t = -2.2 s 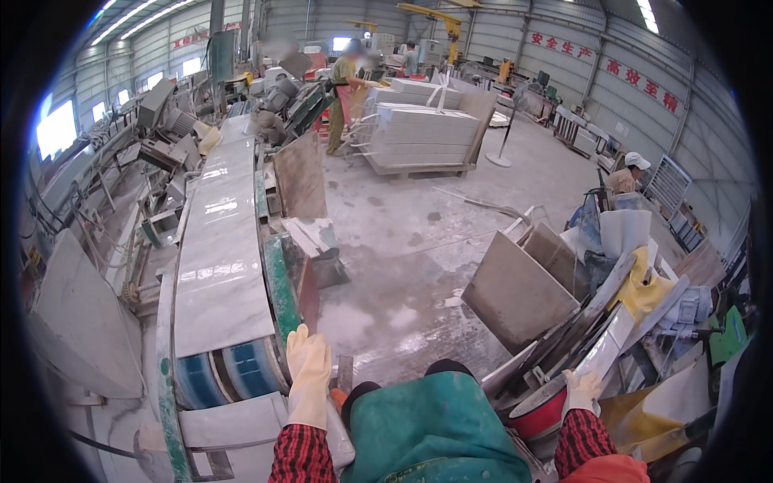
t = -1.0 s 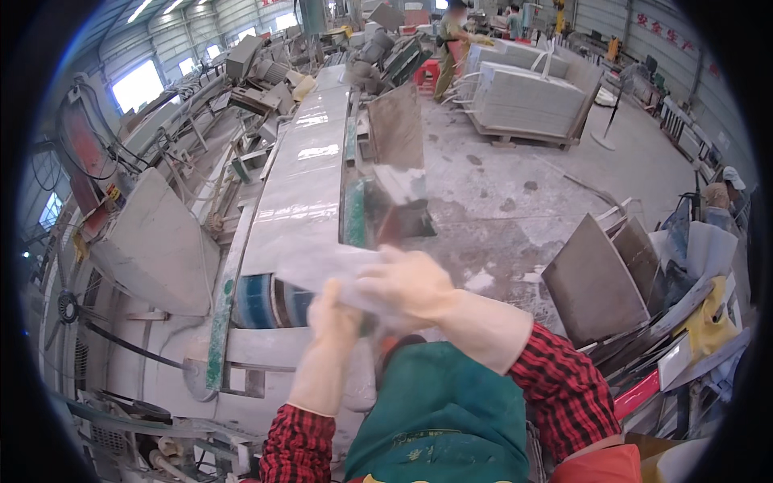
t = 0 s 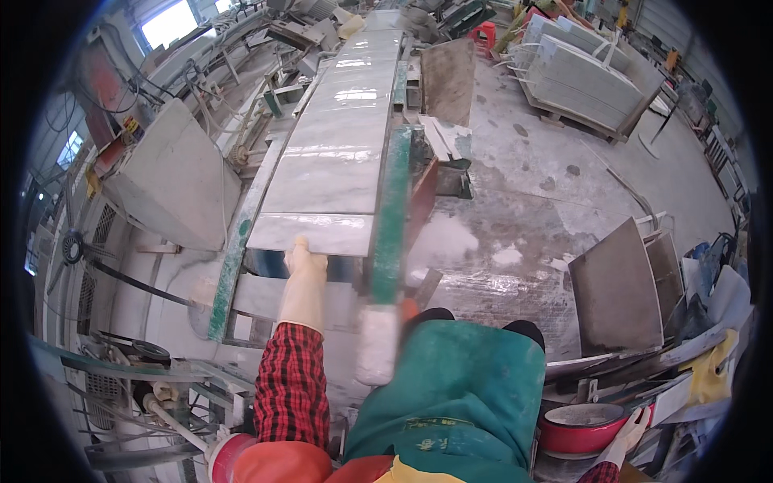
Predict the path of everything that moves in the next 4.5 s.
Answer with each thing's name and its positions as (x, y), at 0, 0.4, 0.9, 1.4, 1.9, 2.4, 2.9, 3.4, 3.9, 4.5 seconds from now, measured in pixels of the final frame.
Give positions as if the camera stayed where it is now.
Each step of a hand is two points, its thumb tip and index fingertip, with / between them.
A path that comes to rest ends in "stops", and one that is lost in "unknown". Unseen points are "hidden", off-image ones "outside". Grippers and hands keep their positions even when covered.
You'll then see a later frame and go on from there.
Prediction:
white marble tile strip: (310, 233) (308, 234) (310, 231) (307, 229) (311, 227) (316, 216) stops
left hand: (301, 235)/(296, 234) (300, 236)/(293, 233) (300, 229)/(300, 237) (293, 228)/(297, 232) (292, 235)/(297, 240) (294, 236)/(289, 233) (407, 244)/(413, 221) (405, 252)/(409, 229) stops
right hand: (640, 410)/(647, 408) (636, 413)/(645, 410) (633, 416)/(642, 413) (629, 417)/(638, 413) (624, 419)/(634, 415) (653, 396)/(662, 396) (646, 394)/(657, 394) (642, 398)/(650, 397) (640, 399)/(647, 401) (635, 401)/(644, 402)

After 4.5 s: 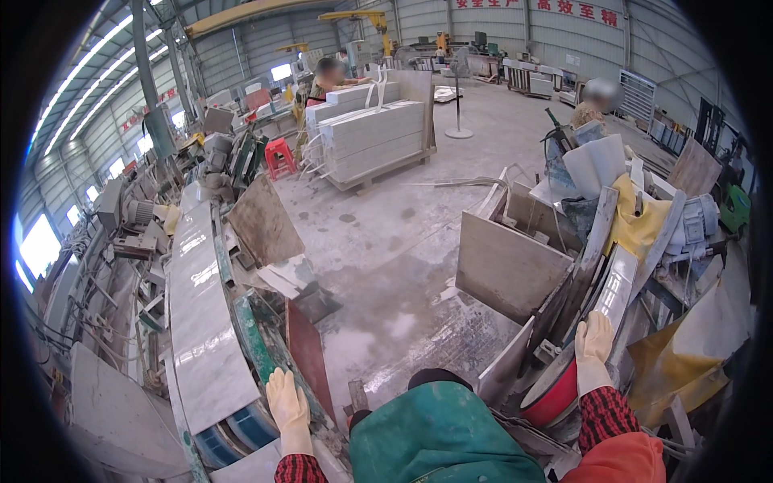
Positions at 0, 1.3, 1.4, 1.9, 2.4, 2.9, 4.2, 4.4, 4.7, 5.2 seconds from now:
white marble tile strip: (612, 296) (612, 296) (612, 296) (612, 296) (603, 311) (600, 324) (226, 417) stops
left hand: (298, 391)/(289, 374) (296, 394)/(288, 379) (295, 394)/(288, 379) (293, 396)/(287, 380) (300, 392)/(292, 378) (304, 384)/(299, 379) (222, 425)/(218, 422) (228, 423)/(220, 422) stops
right hand: (584, 324)/(592, 316) (597, 310)/(606, 293) (597, 309)/(606, 292) (607, 289)/(615, 279) (592, 321)/(607, 310) (588, 347)/(611, 328) (367, 354)/(347, 329) (498, 309)/(497, 284) (592, 315)/(601, 300) (594, 323)/(601, 307)

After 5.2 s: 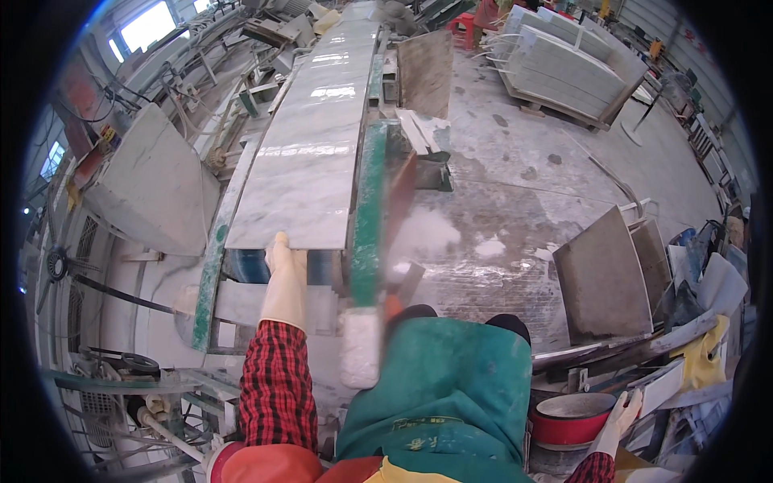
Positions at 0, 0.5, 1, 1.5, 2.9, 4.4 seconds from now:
left hand: (283, 232)/(276, 226) (283, 227)/(282, 226) (274, 224)/(277, 222) (274, 228)/(283, 235) (381, 241)/(392, 231) (375, 243)/(383, 234)
right hand: (625, 397)/(638, 391) (621, 399)/(633, 393) (613, 403)/(628, 396) (610, 404)/(625, 396) (632, 387)/(642, 390) (642, 384)/(650, 382)

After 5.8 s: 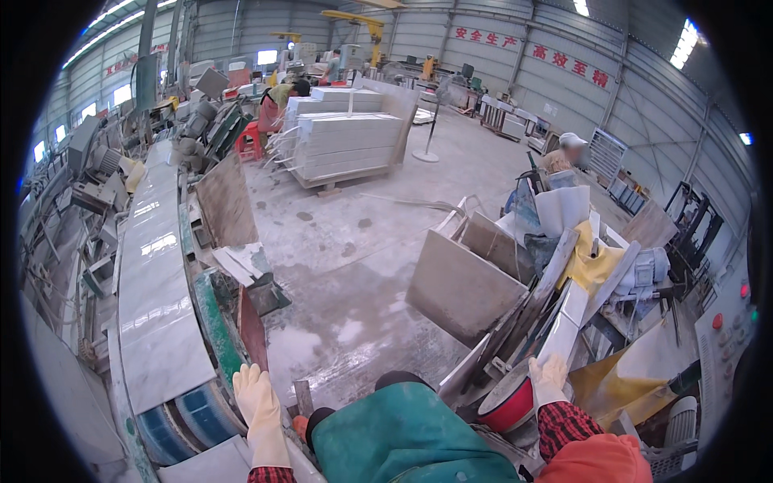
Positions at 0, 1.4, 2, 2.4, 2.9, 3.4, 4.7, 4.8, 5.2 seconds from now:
white marble tile strip: (559, 338) (219, 391) (180, 412) (176, 407) (176, 405) (178, 404) hidden hidden hidden
left hand: (268, 383)/(265, 379) (216, 389)/(209, 379) (178, 420)/(173, 417) (172, 416)/(171, 414) (174, 410)/(174, 409) (174, 416)/(187, 431) (262, 377)/(254, 358) (260, 378)/(253, 360) (258, 379)/(250, 365)
right hand: (534, 362)/(552, 358) (278, 398)/(244, 371) (512, 312)/(515, 295) (557, 339)/(569, 327) (556, 344)/(567, 336) (549, 345)/(553, 335) (552, 329)/(558, 329) stops

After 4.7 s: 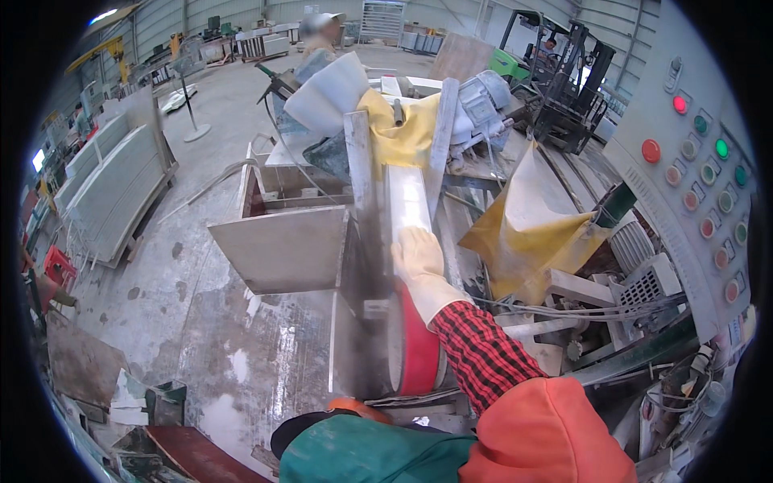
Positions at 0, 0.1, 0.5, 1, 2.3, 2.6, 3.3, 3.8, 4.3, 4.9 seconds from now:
white marble tile strip: (409, 220) (409, 220) (409, 220) (409, 220) (409, 220) (409, 220) (409, 220) (409, 220) (408, 259) (411, 264)
right hand: (396, 245)/(404, 239) (396, 246)/(403, 240) (396, 250)/(403, 245) (397, 256)/(403, 249) (396, 272)/(403, 266) (398, 279)/(403, 268) (399, 259)/(409, 235) (397, 226)/(408, 207) (403, 272)/(419, 246) (405, 276)/(413, 247)

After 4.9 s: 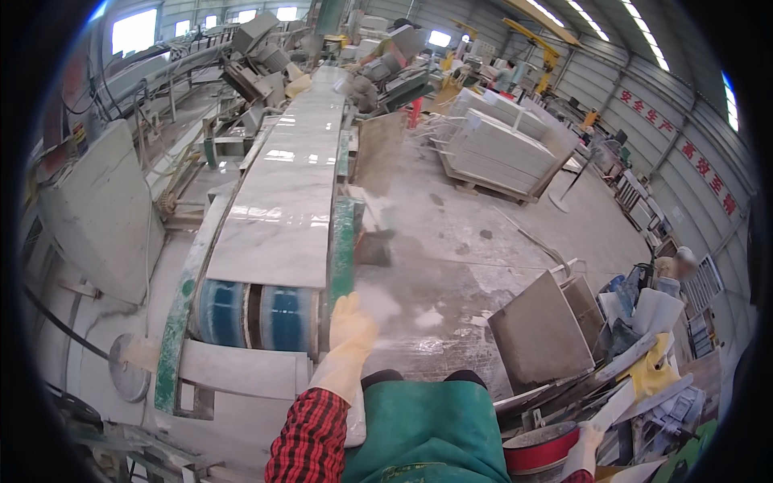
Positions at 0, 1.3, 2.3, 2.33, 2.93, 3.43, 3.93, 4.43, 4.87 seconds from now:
white marble tile strip: (603, 418) (255, 308) (267, 292) (265, 292) (269, 288) (278, 289) (300, 291) stops
left hand: (371, 323)/(363, 321) (247, 307)/(241, 301) (254, 295)/(247, 290) (253, 294)/(247, 290) (245, 292)/(249, 301) (249, 292)/(256, 300) (291, 307)/(286, 309) (357, 333)/(359, 304) (407, 242)/(402, 241)
right hand: (579, 424)/(594, 421) (483, 332)/(489, 303) (579, 426)/(591, 423) (579, 426)/(591, 423) (572, 429)/(586, 424) (571, 432)/(586, 427) (593, 411)/(603, 411) (591, 411)/(598, 412) (564, 340)/(571, 334)

